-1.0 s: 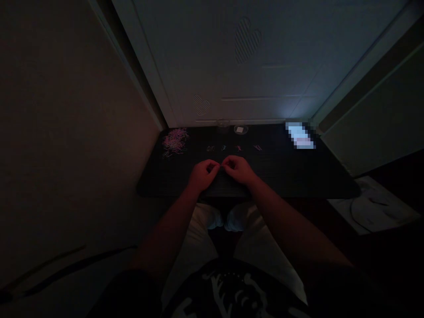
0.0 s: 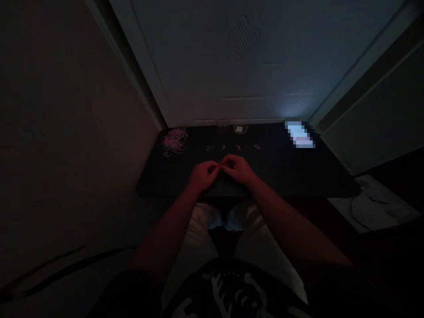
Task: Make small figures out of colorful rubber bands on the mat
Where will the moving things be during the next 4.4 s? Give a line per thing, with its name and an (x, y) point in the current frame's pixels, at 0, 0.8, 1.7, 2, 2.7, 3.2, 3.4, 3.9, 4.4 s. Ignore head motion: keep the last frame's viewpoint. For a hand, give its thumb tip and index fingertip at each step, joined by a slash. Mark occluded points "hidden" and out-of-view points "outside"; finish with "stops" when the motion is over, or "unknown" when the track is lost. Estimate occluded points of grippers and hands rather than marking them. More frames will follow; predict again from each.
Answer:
right hand: (221, 168)/(221, 166) (222, 169)/(219, 166) (227, 162)/(226, 163) (229, 161)/(225, 163) (225, 164)/(223, 166) stops

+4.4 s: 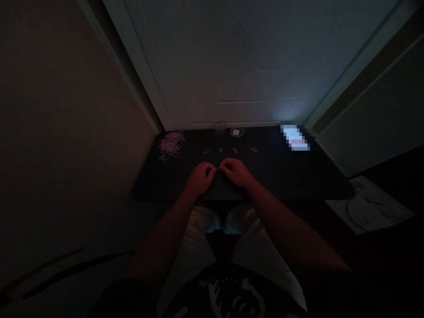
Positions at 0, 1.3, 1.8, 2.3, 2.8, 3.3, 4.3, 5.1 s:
pink rubber band: (219, 169) (219, 169) (224, 165) (227, 164) (223, 165) stops
right hand: (222, 168)/(220, 170) (223, 169)/(222, 171) (231, 162)/(231, 164) (233, 159)/(234, 162) (227, 164)/(228, 166) (226, 167)/(226, 168) stops

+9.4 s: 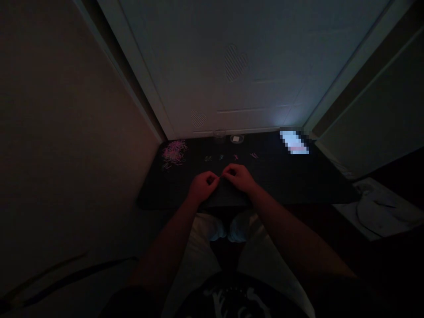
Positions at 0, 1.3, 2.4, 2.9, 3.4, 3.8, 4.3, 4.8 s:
purple rubber band: hidden (255, 156) (255, 156) (254, 155) (262, 153) (228, 177) (226, 175) (223, 178)
right hand: (224, 175)/(223, 175) (259, 154)/(258, 155) (259, 155)/(258, 157) (255, 155)/(255, 156) (269, 152)/(263, 153) (231, 180)/(231, 175) (230, 175)/(229, 177) (226, 178)/(225, 178)

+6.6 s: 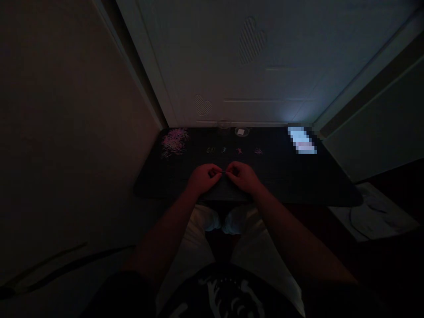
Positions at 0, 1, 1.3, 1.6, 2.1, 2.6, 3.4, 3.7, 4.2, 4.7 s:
right hand: (228, 174)/(227, 174) (236, 164)/(236, 166) (235, 164)/(235, 165) (226, 173)/(226, 175) (229, 171)/(228, 171) (228, 174)/(226, 173) (230, 168)/(229, 171) (230, 168)/(229, 170) (228, 172)/(227, 173) (233, 166)/(231, 168)

